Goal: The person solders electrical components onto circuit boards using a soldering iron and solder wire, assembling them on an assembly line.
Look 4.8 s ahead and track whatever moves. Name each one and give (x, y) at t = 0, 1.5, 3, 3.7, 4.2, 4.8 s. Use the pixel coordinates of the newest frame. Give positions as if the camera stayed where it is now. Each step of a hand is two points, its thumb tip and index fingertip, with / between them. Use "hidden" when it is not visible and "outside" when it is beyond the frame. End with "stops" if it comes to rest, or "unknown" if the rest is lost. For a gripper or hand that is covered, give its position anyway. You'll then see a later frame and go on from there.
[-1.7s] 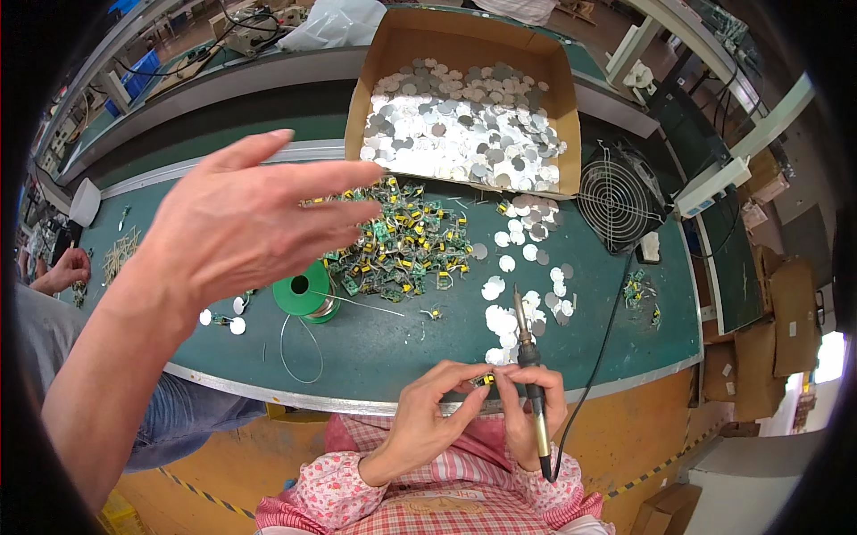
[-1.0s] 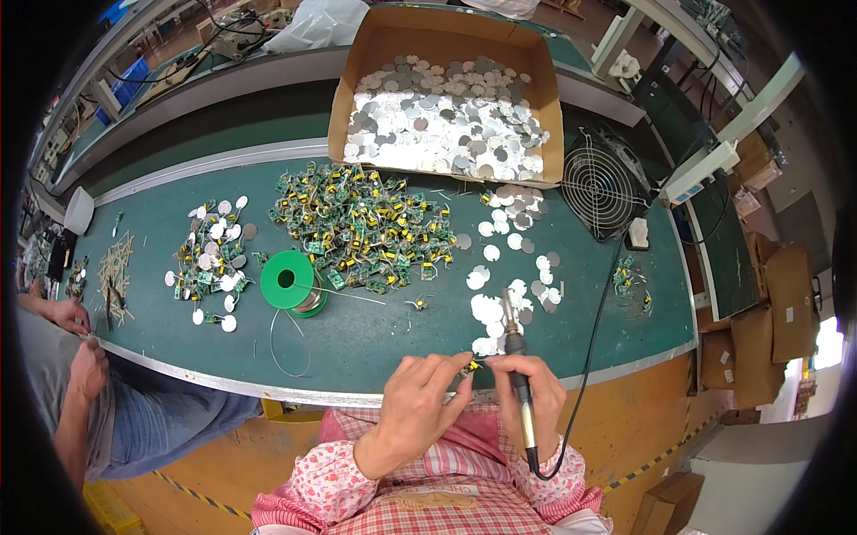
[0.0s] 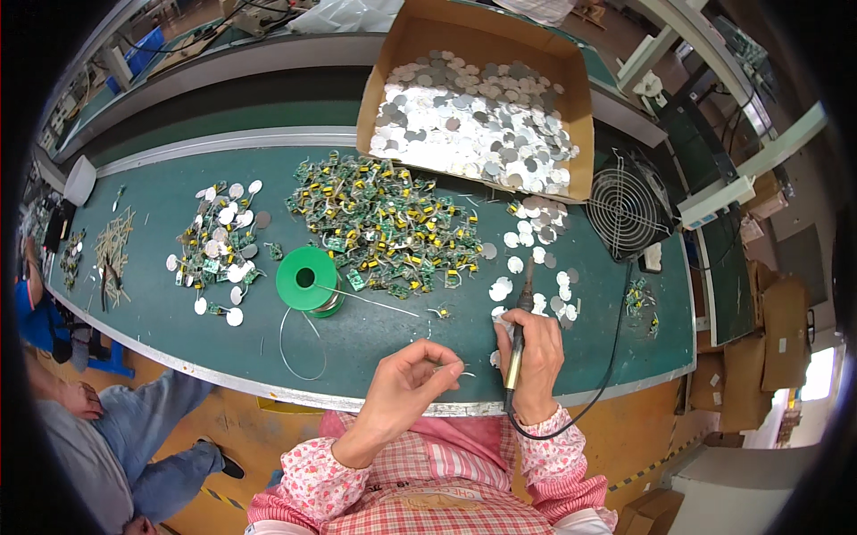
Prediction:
soldering iron: (520, 328) (523, 367) (494, 393) (506, 334) (510, 347) (505, 347)
small green circuit board with wires: (435, 370) (453, 372) hidden hidden (437, 370) (436, 371)
round white LED disc: hidden (488, 366) (445, 317) (464, 344) (473, 356) (471, 357)
left hand: (456, 367)/(455, 360) (472, 371)/(476, 360) (426, 323)/(433, 318) (443, 350)/(450, 343) (460, 373)/(455, 368) (457, 370)/(453, 366)
right hand: (505, 327)/(513, 317) (495, 369)/(509, 359) (488, 399)/(496, 381) (471, 349)/(493, 324) (480, 355)/(492, 336) (475, 357)/(489, 341)

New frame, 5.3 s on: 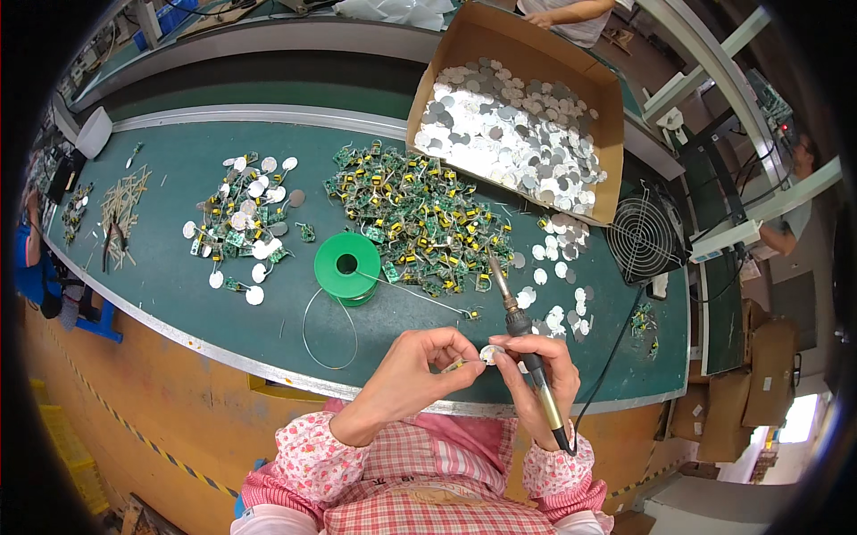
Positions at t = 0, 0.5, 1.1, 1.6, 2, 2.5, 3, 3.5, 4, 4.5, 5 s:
soldering iron: (526, 348) (530, 341) (529, 392) (524, 390) (560, 377) (486, 302) (457, 299) (508, 314) (599, 363) (577, 364) (572, 360)
small green circuit board with wires: (454, 365) (450, 361) (432, 330) (429, 329) (432, 349) hidden hidden hidden hidden hidden hidden
round white LED disc: (491, 354) (486, 348) (467, 304) (463, 305) (468, 327) hidden hidden hidden hidden hidden hidden
pile of circuit boards with attached discs: (242, 221) (242, 221) (242, 221) (242, 221) (242, 221) (242, 221) (228, 184) (227, 200) stops
left hand: (478, 368)/(470, 365) (469, 362)/(464, 354) (459, 321)/(462, 318) (456, 320)/(459, 318) (459, 344)/(461, 341) (244, 235)/(221, 219) (269, 207)/(256, 176) (377, 287)/(357, 240) (368, 374)/(331, 314) (474, 292)/(471, 245) (448, 337)/(459, 311)
right hand: (496, 356)/(515, 341) (502, 352)/(514, 330) (527, 404)/(534, 384) (520, 398)/(523, 379) (570, 378)/(567, 359) (448, 320)/(459, 297) (432, 309)/(437, 296) (488, 333)/(486, 321) (579, 367)/(579, 362) (566, 359)/(568, 353) (558, 358)/(561, 349)

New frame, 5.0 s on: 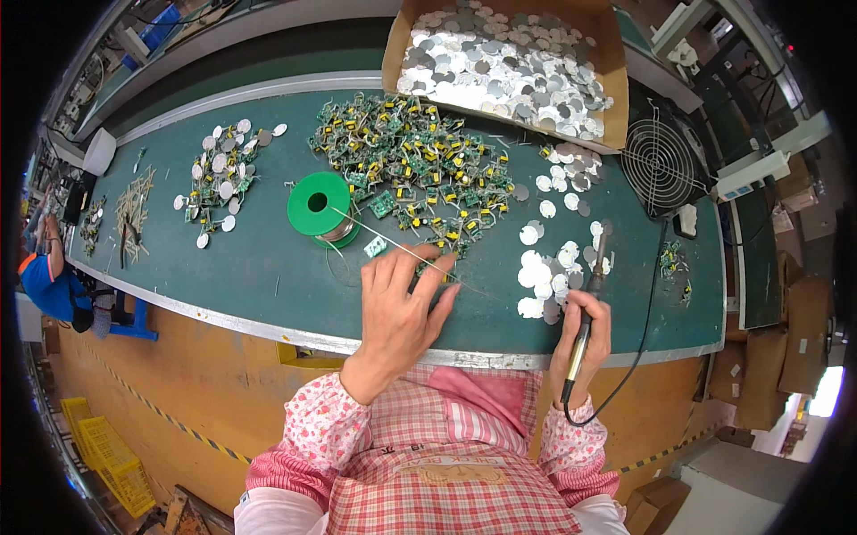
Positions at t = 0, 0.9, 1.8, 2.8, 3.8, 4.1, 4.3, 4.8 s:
soldering iron: (589, 308) (574, 312) (535, 311) (552, 343) (567, 304) (550, 282) (571, 305) (571, 324)
small green circuit board with wires: hidden hidden (473, 304) hidden (457, 334) (450, 329) (455, 329) (470, 331)
round white LED disc: hidden hidden hidden hidden hidden hidden (524, 303) (521, 326)
left hand: (447, 286)/(452, 254) (444, 318)/(440, 293) (462, 302)/(472, 285) (505, 345)/(504, 353) (481, 331)/(482, 324) (482, 327)/(479, 322) (489, 324)/(486, 317) (503, 327)/(500, 315)
right hand: (574, 305)/(576, 294) (558, 312)/(559, 302) (491, 323)/(512, 308) (501, 367)/(535, 339) (540, 298)/(555, 288) (535, 290)/(536, 269) (537, 299)/(547, 292) (534, 325)/(546, 319)

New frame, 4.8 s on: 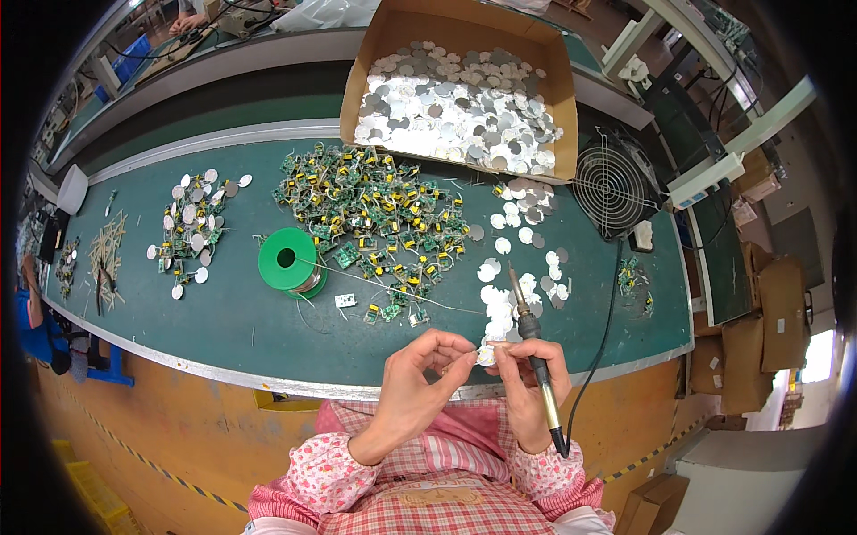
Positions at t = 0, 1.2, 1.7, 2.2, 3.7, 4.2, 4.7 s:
soldering iron: (534, 348) (547, 384) (537, 394) (542, 340) (524, 338) (552, 387) (538, 386)
small green circuit board with wires: (439, 364) hidden hidden hidden (452, 358) (444, 329) (445, 329)
round white LED disc: (487, 354) (494, 314) (495, 314) (491, 333) (493, 349) (482, 310) (483, 307)
left hand: (470, 358)/(467, 347) (475, 324)/(478, 319) (476, 326)/(478, 323) (474, 333)/(476, 331) (478, 362)/(477, 349) (472, 326)/(472, 321) (474, 324)/(474, 320)
right hand: (499, 353)/(510, 346) (544, 385)/(552, 374) (526, 394)/(538, 384) (516, 347)/(529, 330) (496, 350)/(509, 324) (553, 389)/(558, 375) (534, 388)/(541, 375)

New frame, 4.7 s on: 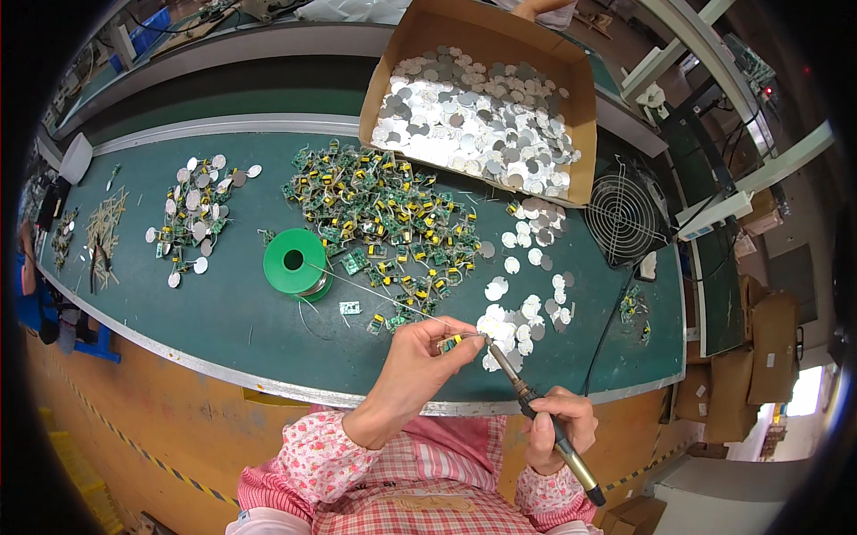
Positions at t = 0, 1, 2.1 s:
soldering iron: (537, 408) (556, 392) (527, 375)
left hand: (478, 342)/(477, 337) (196, 278)/(187, 258) (451, 355)/(457, 351)
right hand: (533, 410)/(540, 398) (560, 382)/(558, 371) (482, 382)/(511, 365)

